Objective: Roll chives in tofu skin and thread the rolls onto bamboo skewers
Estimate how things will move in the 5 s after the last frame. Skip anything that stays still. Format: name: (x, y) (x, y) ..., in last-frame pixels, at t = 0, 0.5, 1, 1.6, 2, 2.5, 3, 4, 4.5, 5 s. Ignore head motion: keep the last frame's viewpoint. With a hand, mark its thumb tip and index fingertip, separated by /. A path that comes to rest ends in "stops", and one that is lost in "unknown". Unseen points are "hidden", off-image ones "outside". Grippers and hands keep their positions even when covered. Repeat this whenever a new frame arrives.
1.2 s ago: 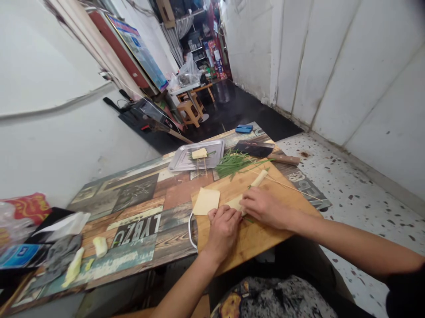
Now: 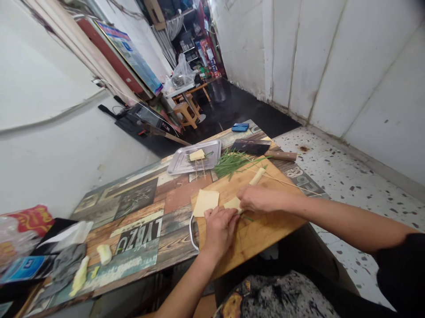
tofu skin chive roll: (257, 177) (257, 177) (257, 177) (257, 177) (257, 177) (257, 177) (257, 177) (255, 210) stops
bamboo skewer: (283, 183) (283, 183) (283, 183) (283, 183) (283, 183) (283, 183) (276, 178) (267, 209) stops
tofu skin chive roll: (234, 205) (235, 204) (233, 205) (233, 202) (232, 203) (233, 199) (237, 198) (234, 196) stops
left hand: (238, 214)/(239, 214) (237, 213)/(239, 213) (235, 215)/(236, 211) (235, 210)/(235, 217) (235, 208)/(235, 212) (236, 205)/(234, 204) (234, 202)/(233, 207) (232, 199)/(235, 200) (232, 197)/(235, 202) (232, 198)/(234, 203)
right hand: (243, 205)/(249, 211) (242, 211)/(247, 211) (241, 205)/(247, 208) (238, 210)/(244, 210) (236, 201)/(243, 203) (236, 199)/(241, 200) (273, 181)/(274, 183) (273, 210)/(271, 215) (272, 212)/(274, 217) (272, 212)/(274, 218)

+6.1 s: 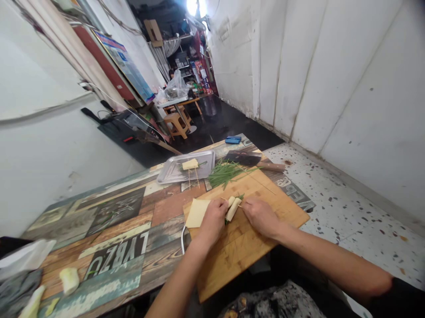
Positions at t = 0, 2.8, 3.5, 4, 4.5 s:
tofu skin chive roll: (233, 209) (250, 191) stops
bamboo skewer: (243, 207) (266, 192) stops
tofu skin chive roll: (228, 204) (243, 189) stops
bunch of green chives: hidden (218, 178) (216, 171) (219, 169) (214, 172)
left hand: (227, 206)/(229, 212) (223, 246)/(227, 232) (213, 167)/(216, 164) (219, 175)/(223, 174) (210, 186)/(218, 173)
right hand: (244, 207)/(245, 212) (222, 177)/(221, 176) (208, 165)/(218, 167) (212, 163)/(220, 165) (218, 175)/(226, 174)

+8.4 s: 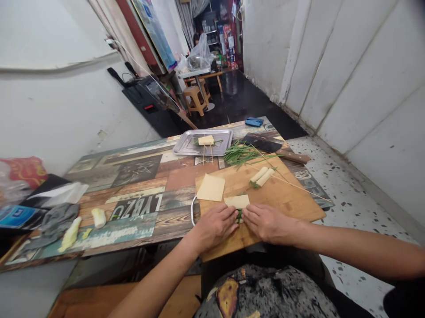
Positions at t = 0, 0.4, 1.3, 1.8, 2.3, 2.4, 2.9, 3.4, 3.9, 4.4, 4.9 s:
left hand: (239, 224)/(241, 216) (241, 228)/(240, 216) (234, 214)/(240, 209) (234, 212)/(236, 214) (232, 218)/(242, 211) (232, 218)/(242, 212) (237, 215)/(241, 213) (237, 214)/(239, 212) (237, 210)/(239, 211) (234, 207)/(236, 209) (233, 211)/(236, 206)
right hand: (248, 224)/(243, 220) (247, 224)/(243, 221) (243, 216)/(244, 218) (244, 208)/(245, 210) (246, 208)/(244, 212) (245, 207)/(244, 211) (243, 206)/(246, 211) (241, 213)/(243, 214) (237, 209)/(244, 212) (237, 204)/(244, 210) (238, 204)/(242, 207)

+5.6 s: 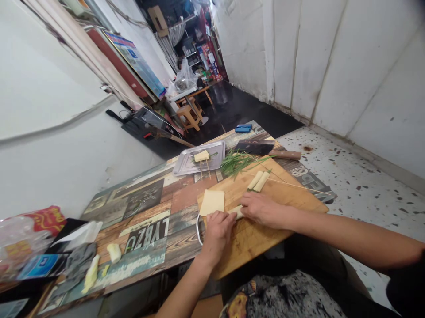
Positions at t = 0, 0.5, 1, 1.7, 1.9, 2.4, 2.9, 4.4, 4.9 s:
tofu skin chive roll: (262, 182) (262, 182) (262, 182) (262, 182) (262, 182) (261, 186) (265, 223) (254, 217) (248, 211)
bamboo skewer: (282, 183) (282, 183) (282, 183) (282, 183) (279, 181) (277, 182) (274, 220) (263, 214) (259, 206)
tofu skin chive roll: (256, 180) (256, 180) (256, 180) (256, 180) (256, 180) (254, 184) (257, 221) (247, 213) (242, 209)
tofu skin sheet: (236, 212) (234, 213) (236, 211) (238, 207) (240, 205) stops
left hand: (233, 220)/(237, 215) (233, 216)/(236, 220) (234, 217)/(237, 212) (237, 212)/(240, 208) (239, 211)/(240, 207) (239, 207)/(238, 211) (237, 204)/(237, 212) (238, 205)/(238, 214) (238, 205)/(238, 216)
right hand: (242, 215)/(249, 216) (239, 214)/(244, 213) (236, 211)/(245, 213) (242, 203)/(245, 202) (267, 183)/(268, 184) (277, 186)/(272, 189) (279, 223)/(278, 226) (265, 217)/(264, 219) (255, 209)/(256, 214)

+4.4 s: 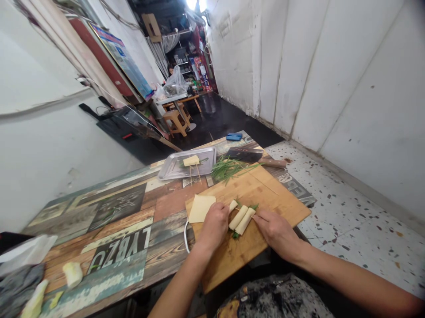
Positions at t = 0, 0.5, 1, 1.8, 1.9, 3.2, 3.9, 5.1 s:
tofu skin chive roll: (245, 221) (239, 216) (245, 206) (257, 188) stops
bamboo skewer: (254, 217) (249, 210) (255, 204) (268, 187) stops
tofu skin chive roll: (238, 217) (233, 213) (239, 204) (252, 187) stops
tofu skin sheet: (231, 207) (230, 208) (235, 202) (246, 187) stops
tofu skin sheet: (201, 208) (201, 208) (201, 208) (202, 208) (202, 208) (226, 230) (233, 227) (233, 227)
bunch of green chives: hidden hidden hidden hidden hidden hidden (223, 169) (219, 148)
left hand: (230, 209)/(229, 219) (230, 209)/(229, 221) (241, 210)/(237, 209) (213, 247)/(216, 236) (210, 249)/(213, 237) (223, 246)/(224, 230) (244, 253)/(240, 229) (225, 151)/(221, 146)
right hand: (256, 220)/(255, 223) (246, 213)/(246, 218) (255, 206)/(254, 211) (213, 219)/(215, 216) (213, 218)/(215, 216) (236, 230)/(240, 226) (229, 168)/(222, 163) (214, 144)/(224, 146)

